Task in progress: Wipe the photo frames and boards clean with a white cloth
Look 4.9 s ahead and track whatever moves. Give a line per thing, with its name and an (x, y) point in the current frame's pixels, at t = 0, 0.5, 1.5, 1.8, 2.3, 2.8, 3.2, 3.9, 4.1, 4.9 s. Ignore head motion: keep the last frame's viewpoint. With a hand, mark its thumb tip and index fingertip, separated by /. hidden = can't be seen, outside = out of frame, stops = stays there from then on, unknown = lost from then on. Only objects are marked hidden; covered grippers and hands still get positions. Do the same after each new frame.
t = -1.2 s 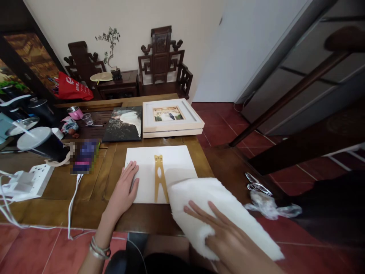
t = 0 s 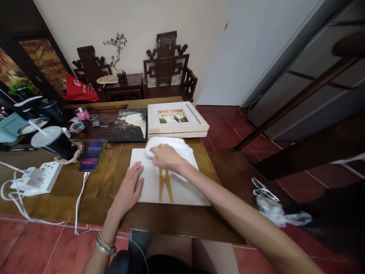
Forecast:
white cloth: (170, 151) (183, 151) (183, 178) (187, 190) (165, 192) (154, 151) (185, 150) (193, 155) (194, 157) (192, 151)
left hand: (143, 179)/(146, 167) (142, 179)/(146, 167) (143, 179)/(146, 167) (143, 178)/(146, 167) (133, 174)/(135, 159) (142, 178)/(146, 169) stops
right hand: (157, 158)/(154, 159) (176, 160)/(171, 162) (173, 202)/(165, 201) (177, 216)/(168, 216) (146, 220)/(146, 217) (144, 164)/(139, 165) (179, 162)/(174, 164) (192, 173)/(182, 176) (191, 176)/(182, 179) (191, 161)/(186, 167)

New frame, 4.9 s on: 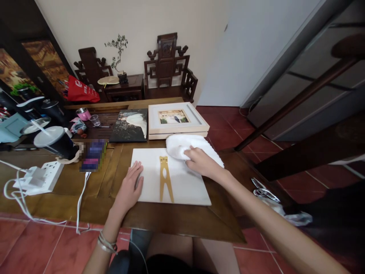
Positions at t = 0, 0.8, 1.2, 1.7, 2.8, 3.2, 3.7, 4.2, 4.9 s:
white cloth: (193, 151) (187, 156) (180, 195) (174, 167) (172, 187) (154, 150) (189, 152) (204, 174) (213, 205)
right hand: (192, 161)/(187, 166) (181, 172)/(173, 174) (173, 223)/(165, 225) (160, 183)/(157, 183) (164, 214)/(160, 215) (147, 162)/(142, 163) (185, 166)/(178, 169) (207, 195)/(195, 200) (226, 234)/(210, 241)

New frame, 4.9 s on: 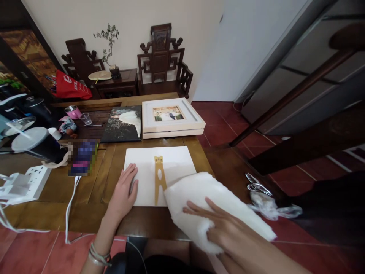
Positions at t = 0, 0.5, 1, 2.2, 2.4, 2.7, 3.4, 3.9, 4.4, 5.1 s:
white cloth: (210, 208) (187, 148) (215, 213) (170, 159) (169, 174) (174, 200) (167, 194) (145, 152) (194, 162) (186, 152)
left hand: (137, 181)/(141, 169) (137, 181)/(140, 169) (137, 181)/(140, 169) (137, 181)/(141, 170) (137, 181)/(140, 169) (136, 182)/(141, 169) (130, 180)/(131, 163) (137, 181)/(140, 169) stops
right hand: (223, 240)/(207, 247) (177, 158)/(174, 160) (223, 250)/(203, 250) (157, 177)/(153, 175) (154, 199)/(152, 196) (161, 236)/(154, 227) (153, 232)/(146, 222) (135, 166)/(131, 165) (187, 176)/(181, 179) (178, 167)/(174, 170)

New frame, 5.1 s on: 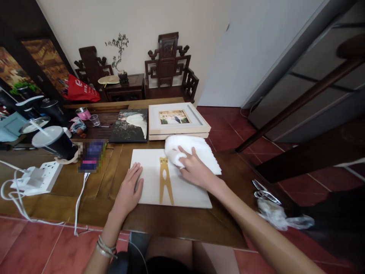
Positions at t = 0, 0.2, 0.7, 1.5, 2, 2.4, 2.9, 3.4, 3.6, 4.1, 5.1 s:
white cloth: (192, 154) (197, 168) (197, 163) (209, 188) (194, 158) (213, 204) (197, 161) (200, 169) (198, 168) (197, 164) (198, 164)
right hand: (183, 167)/(179, 171) (190, 190)/(184, 191) (193, 182)/(186, 185) (215, 214)/(202, 217) (186, 172)/(182, 175) (222, 238)/(203, 237) (189, 177)/(184, 180) (194, 183)/(191, 187) (193, 180)/(192, 185) (192, 176)/(189, 181) (189, 174)/(189, 180)

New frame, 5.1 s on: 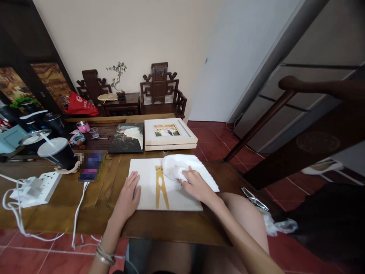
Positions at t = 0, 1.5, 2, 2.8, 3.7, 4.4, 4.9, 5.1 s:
white cloth: (189, 171) (199, 209) (175, 189) (158, 199) (173, 161) (189, 170) (198, 188) (209, 214)
left hand: (139, 187)/(142, 175) (140, 187)/(143, 174) (140, 186)/(143, 174) (127, 180)/(131, 167) (140, 187)/(142, 175) (141, 187)/(142, 174) unknown
right hand: (182, 180)/(182, 186) (201, 237)/(189, 239) (158, 207)/(155, 204) (146, 231)/(143, 225) (165, 168)/(162, 171) (188, 185)/(183, 189) (198, 209)/(188, 211) (220, 245)/(205, 250)

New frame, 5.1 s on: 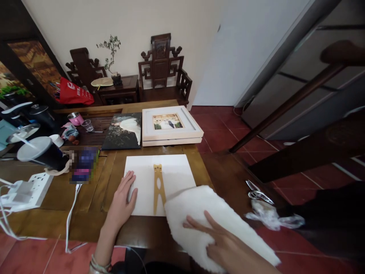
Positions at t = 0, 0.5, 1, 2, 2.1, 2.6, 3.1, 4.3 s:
white cloth: (212, 225) (184, 165) (184, 188) (164, 168) (164, 169) (169, 200) (154, 194) (190, 178)
right hand: (224, 265)/(207, 269) (175, 187)/(171, 188) (182, 215)/(174, 216) (153, 191)/(147, 185) (150, 191)/(146, 186) (156, 235)/(148, 225) (140, 229)/(136, 222) (185, 201)/(178, 202)

